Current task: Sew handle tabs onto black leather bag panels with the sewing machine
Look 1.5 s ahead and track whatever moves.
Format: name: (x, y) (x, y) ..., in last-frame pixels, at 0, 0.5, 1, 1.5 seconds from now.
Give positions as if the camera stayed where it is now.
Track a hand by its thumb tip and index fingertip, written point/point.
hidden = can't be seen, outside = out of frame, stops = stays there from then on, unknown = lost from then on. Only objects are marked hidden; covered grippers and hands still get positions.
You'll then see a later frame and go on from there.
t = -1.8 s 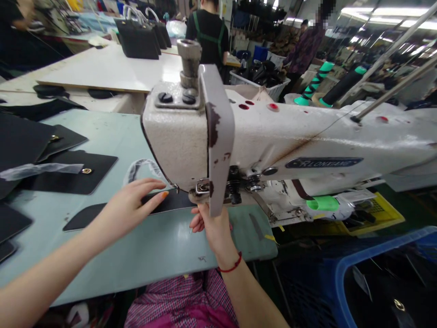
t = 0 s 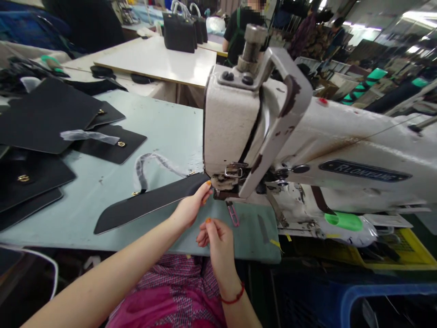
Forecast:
black leather panel with wrapped handle: (154, 200) (160, 234) (157, 229) (159, 233)
left hand: (211, 183)/(210, 197) (210, 186)/(220, 201) (198, 187)/(203, 178) (215, 185)/(219, 181)
right hand: (209, 218)/(200, 229) (220, 212)/(213, 221) (207, 191)/(201, 209) (206, 192)/(204, 209)

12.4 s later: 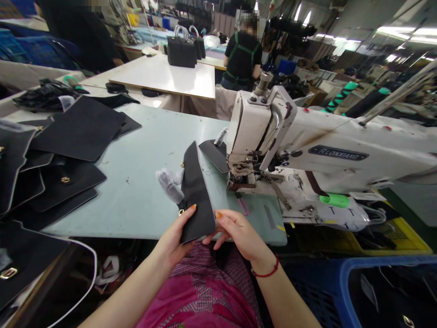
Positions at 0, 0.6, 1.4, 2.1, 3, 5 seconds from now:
black leather panel with wrapped handle: (196, 196) (211, 155) (216, 172) (216, 170) (212, 161) (196, 185)
left hand: (196, 207)/(200, 208) (215, 178)/(212, 178) (220, 175)/(220, 176) (221, 178)/(219, 179) (221, 176)/(218, 173) (211, 155)/(212, 154)
right hand: (216, 215)/(204, 223) (228, 191)/(220, 204) (231, 184)/(223, 194) (228, 184)/(219, 197) (224, 180)/(215, 191) (249, 211)/(240, 211)

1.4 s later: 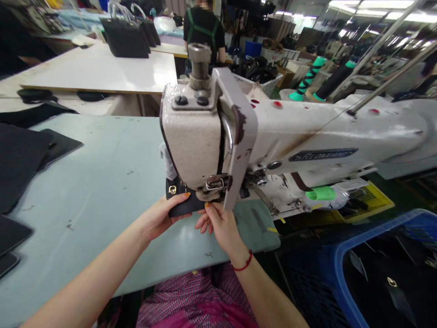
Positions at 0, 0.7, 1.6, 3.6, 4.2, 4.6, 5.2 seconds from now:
black leather panel with wrapped handle: hidden hidden hidden (185, 156) (181, 154) (180, 126) hidden
black leather panel with wrapped handle: (183, 194) (182, 192) (175, 181) (157, 220) (157, 220) (157, 220) (156, 216)
pink thread snips: (229, 217) (229, 217) (229, 217) (224, 232) (194, 198) (237, 220) (243, 227)
left hand: (191, 193)/(193, 192) (192, 198)/(192, 197) (191, 196)/(188, 191) (179, 167)/(181, 165) (171, 164)/(169, 164) (166, 155)/(178, 147) (179, 225)/(175, 204)
right hand: (207, 202)/(199, 216) (202, 204)/(194, 222) (197, 199)/(188, 215) (233, 232)/(224, 230) (198, 201)/(201, 202) (240, 223)/(239, 219) (204, 216)/(196, 219)

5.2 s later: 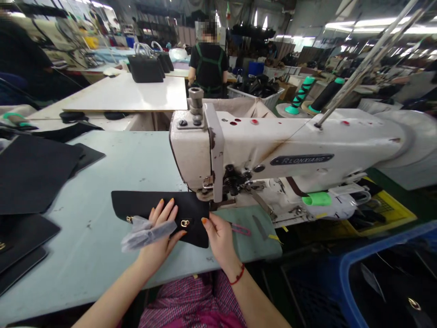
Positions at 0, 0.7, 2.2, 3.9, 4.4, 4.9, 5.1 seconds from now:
black leather panel with wrapped handle: (163, 215) (155, 230) (156, 227) (151, 220) (153, 216) (164, 211) (170, 205)
left hand: (183, 228)/(179, 206) (182, 231)/(188, 221) (186, 213)/(186, 204) (184, 211)/(186, 203) (186, 197)/(188, 194) (184, 192)/(178, 195) (182, 221)/(182, 222)
right hand: (205, 217)/(197, 221) (207, 215)/(213, 230) (208, 226)/(205, 240) (208, 223)/(204, 244) (207, 210)/(203, 232) (205, 201)/(202, 219) (205, 201)/(204, 222)

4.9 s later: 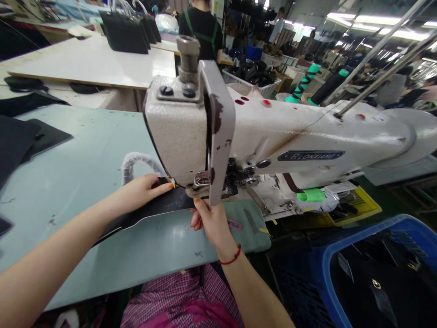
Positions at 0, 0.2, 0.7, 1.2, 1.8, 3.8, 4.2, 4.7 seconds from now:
black leather panel with wrapped handle: (147, 208) (154, 202) (147, 208) (148, 207) (145, 204) (148, 260) (189, 269) (201, 259)
left hand: (171, 185)/(165, 188) (169, 219)/(168, 219) (189, 202)/(181, 219) (191, 203)/(184, 218) (191, 196)/(184, 210) (190, 184)/(186, 178) (195, 199)/(197, 190) (167, 206)/(170, 194)
right hand: (196, 196)/(191, 215) (196, 196)/(193, 218) (196, 198)/(193, 214) (197, 203)/(195, 216) (194, 208)/(191, 221) (186, 205)/(190, 223) (194, 205)/(202, 222) (199, 231)/(207, 242)

